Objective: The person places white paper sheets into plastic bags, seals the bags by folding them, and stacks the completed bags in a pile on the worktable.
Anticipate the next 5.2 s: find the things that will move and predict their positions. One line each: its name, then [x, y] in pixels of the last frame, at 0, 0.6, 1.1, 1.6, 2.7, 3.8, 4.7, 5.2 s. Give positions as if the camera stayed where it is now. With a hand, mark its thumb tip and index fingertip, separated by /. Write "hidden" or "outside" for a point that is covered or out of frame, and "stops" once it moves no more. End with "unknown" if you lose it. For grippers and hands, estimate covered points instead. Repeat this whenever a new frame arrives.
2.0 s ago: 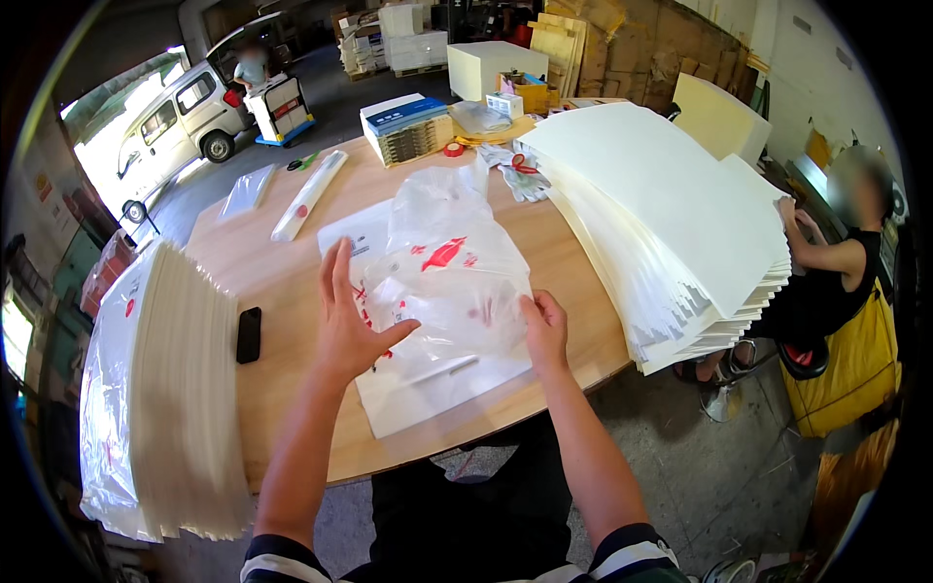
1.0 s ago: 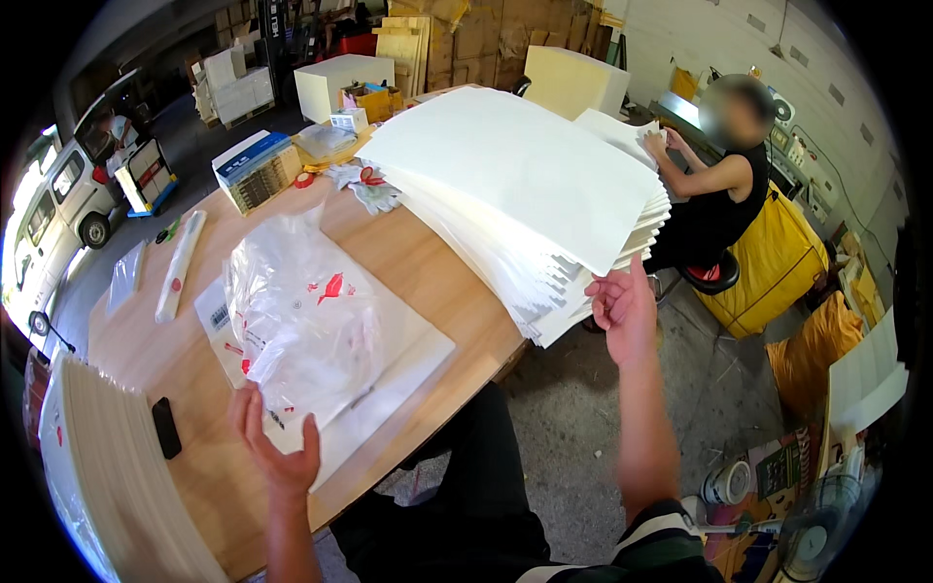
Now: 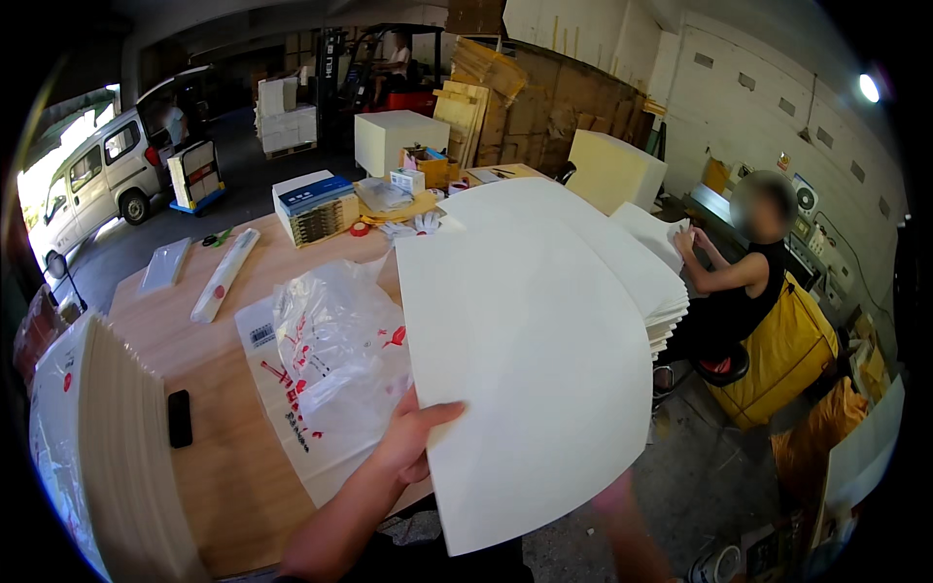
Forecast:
translucent plastic bag with red print: [343, 347] [343, 347] [343, 347] [343, 347] [345, 337] [355, 336] [415, 337] [353, 387]
white paper sheets: [522, 372] [530, 365] [551, 364] [602, 364] [498, 437] [395, 389] [426, 379] [374, 420]
left hand: [461, 409]/[459, 375] [445, 458]/[438, 404] [530, 523]/[514, 474] [508, 521]/[464, 451] [323, 402]/[310, 383] [404, 477]/[416, 453] [362, 530]/[359, 524] [332, 518]/[335, 518]
right hand: [593, 449]/[588, 431] [627, 400]/[618, 388] [536, 501]/[532, 472] [580, 507]/[577, 482] [572, 526]/[581, 517] [445, 456]/[442, 444] [440, 381]/[444, 360] [433, 406]/[426, 403]

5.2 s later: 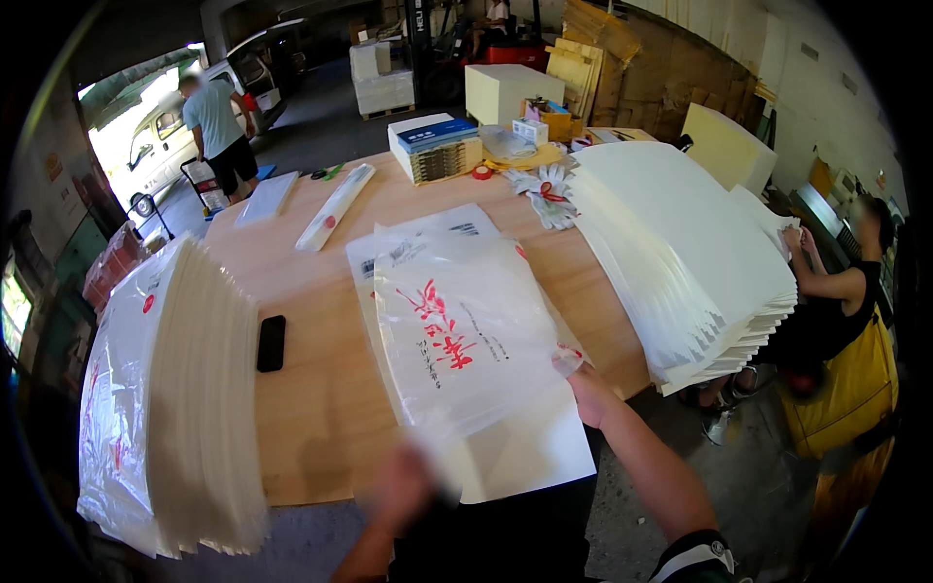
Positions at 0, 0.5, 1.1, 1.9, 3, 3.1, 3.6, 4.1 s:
translucent plastic bag with red print: [466, 328] [474, 347] [488, 358] [488, 347] [511, 341] [513, 340] [515, 347] [516, 352]
white paper sheets: [481, 364] [484, 375] [496, 391] [497, 381] [508, 360] [508, 355] [510, 358] [514, 361]
left hand: [422, 461]/[424, 461] [410, 484]/[409, 480] [421, 492]/[413, 487] [427, 470]/[425, 468] [568, 413]/[580, 399] [551, 424]/[565, 402] [597, 443]/[607, 428] [595, 449]/[614, 424]
right hand: [552, 357]/[541, 353] [605, 381]/[571, 368] [540, 468]/[543, 450] [545, 453]/[546, 434] [524, 443]/[529, 427] [522, 443]/[530, 424] [506, 453]/[519, 432] [507, 446]/[519, 423]

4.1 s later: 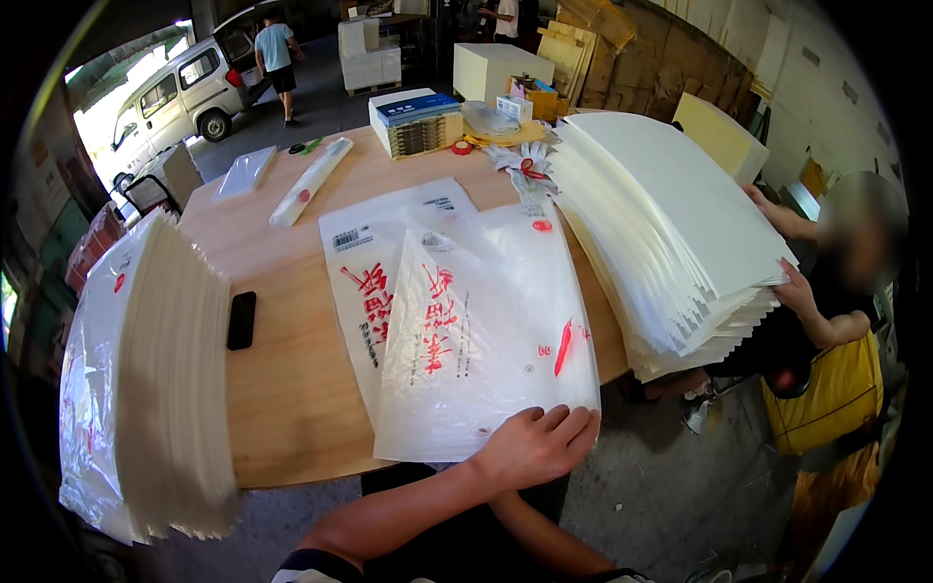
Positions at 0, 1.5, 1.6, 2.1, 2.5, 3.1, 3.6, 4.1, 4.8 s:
translucent plastic bag with red print: [488, 332] [498, 325] [501, 325] [490, 335] [489, 338] [477, 346] [439, 313] [82, 306] [113, 364]
white paper sheets: [488, 343] [498, 321] [501, 321] [489, 332] [489, 334] [478, 342] [438, 310] [81, 302] [114, 359]
left hand: [568, 440]/[589, 415] [406, 455]/[401, 446] [406, 458]/[401, 453] [423, 486]/[417, 480] [443, 445]/[443, 429] [412, 440]/[406, 415] [333, 451]/[323, 405] unknown
right hand: [479, 431]/[493, 407] [527, 395]/[530, 373] [526, 396]/[528, 377] [541, 392]/[529, 381] [578, 419]/[564, 411] [583, 409]/[574, 407] [581, 421]/[578, 392] [121, 391]/[129, 378] [132, 492]/[133, 425]

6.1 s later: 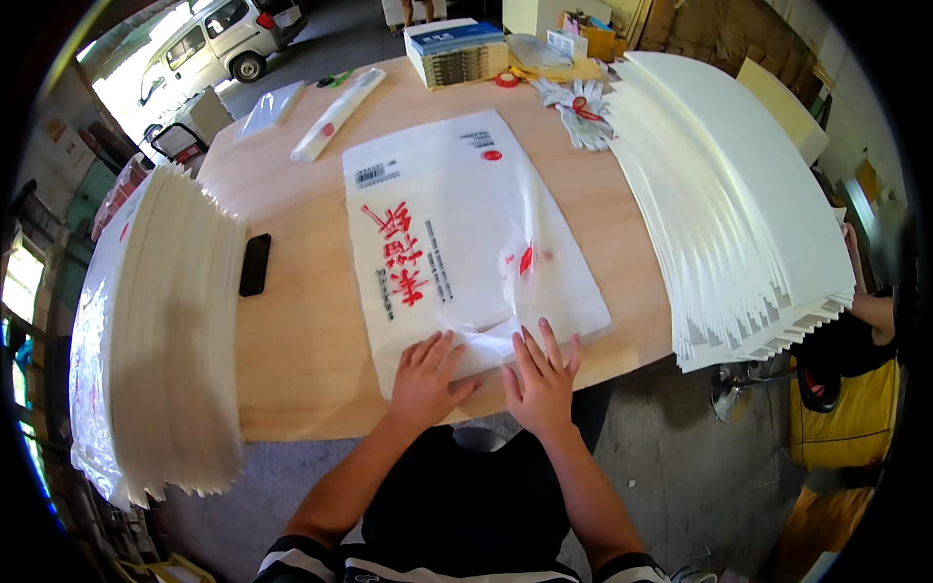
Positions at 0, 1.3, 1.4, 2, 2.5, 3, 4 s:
translucent plastic bag with red print: [464, 251] [461, 227] [461, 225] [460, 246] [455, 282] [465, 279] [449, 239]
left hand: [468, 375]/[459, 351] [426, 281]/[431, 266] [446, 302]/[439, 274] [398, 300]/[399, 285] [385, 320]/[382, 292] [380, 276]/[374, 266] [343, 274]/[341, 258]
right hand: [509, 370]/[519, 339] [495, 317]/[505, 302] [489, 317]/[500, 301] [522, 313]/[534, 299] [539, 329]/[545, 309] [557, 294]/[555, 278] [545, 251]/[533, 224]

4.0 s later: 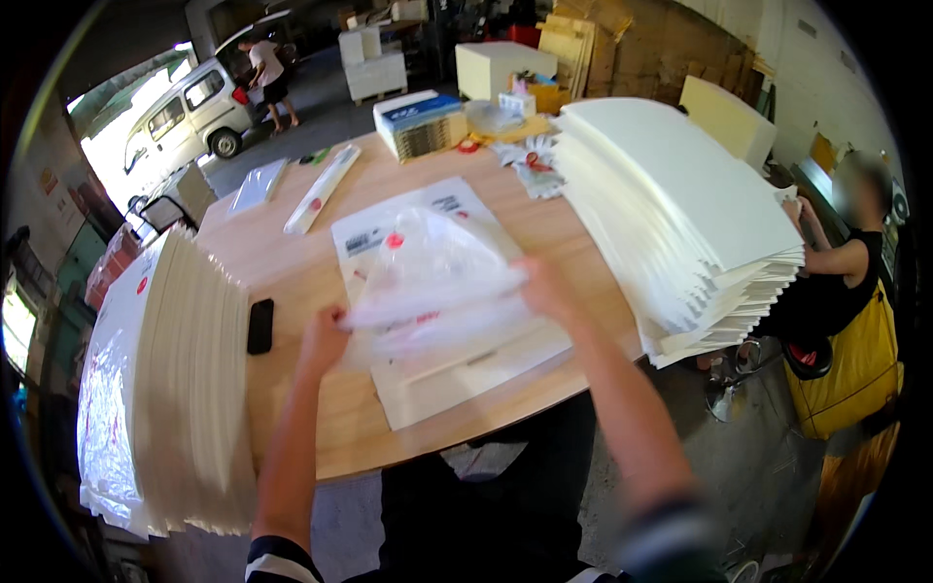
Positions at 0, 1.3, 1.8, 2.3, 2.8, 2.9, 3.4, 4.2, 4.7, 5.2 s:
translucent plastic bag with red print: [434, 284] [462, 292] [469, 315] [440, 290] [454, 265] stops
white paper sheets: [692, 172] [692, 172] [692, 172] [692, 172] [692, 172] [692, 172] [684, 170] [670, 310] [641, 322] [689, 283]
left hand: [347, 323]/[344, 310] [403, 270]/[425, 258] [383, 356]/[407, 334] [358, 330]/[379, 302] [422, 254]/[450, 194] [445, 266]/[466, 208] [537, 365]/[561, 352] [614, 312]/[623, 303] [567, 353]/[578, 316] [614, 434]/[604, 354]
right hand: [515, 282]/[503, 262] [514, 327]/[529, 315] [582, 332]/[576, 325] [561, 172]/[562, 176] [633, 294]/[614, 296] [709, 318]/[686, 323] [731, 279]/[739, 249] [646, 483]/[662, 446] [760, 336]/[739, 335] [701, 411]/[696, 401]

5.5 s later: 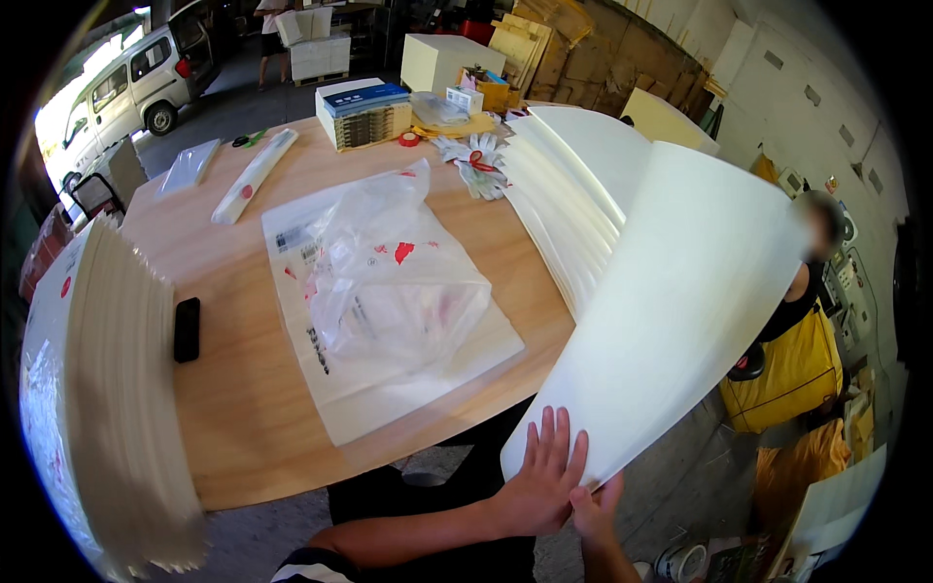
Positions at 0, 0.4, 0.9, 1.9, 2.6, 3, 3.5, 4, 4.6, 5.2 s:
translucent plastic bag with red print: [397, 277] [397, 277] [397, 277] [395, 266] [431, 312] [438, 272] [424, 305] [397, 330] [406, 338] [408, 347]
white paper sheets: [671, 313] [682, 330] [587, 340] [527, 392] [443, 351] [433, 323] [431, 336] [389, 354] [416, 368] [423, 378]
left hand: [578, 493]/[584, 432] [554, 491]/[532, 402] [539, 474]/[523, 404] [357, 343]/[321, 312] [458, 476]/[488, 454] [392, 444]/[370, 401] [362, 462]/[353, 428] [346, 469]/[335, 439] [348, 474]/[340, 451] [365, 505]/[350, 497]
right hand: [591, 475]/[594, 441] [621, 478]/[625, 447] [584, 466]/[582, 458] [600, 487]/[605, 472] [489, 391]/[478, 364] [479, 346]/[463, 333] [478, 318]/[459, 312] [484, 323]/[453, 323] [521, 404]/[491, 386] [481, 453]/[472, 438]

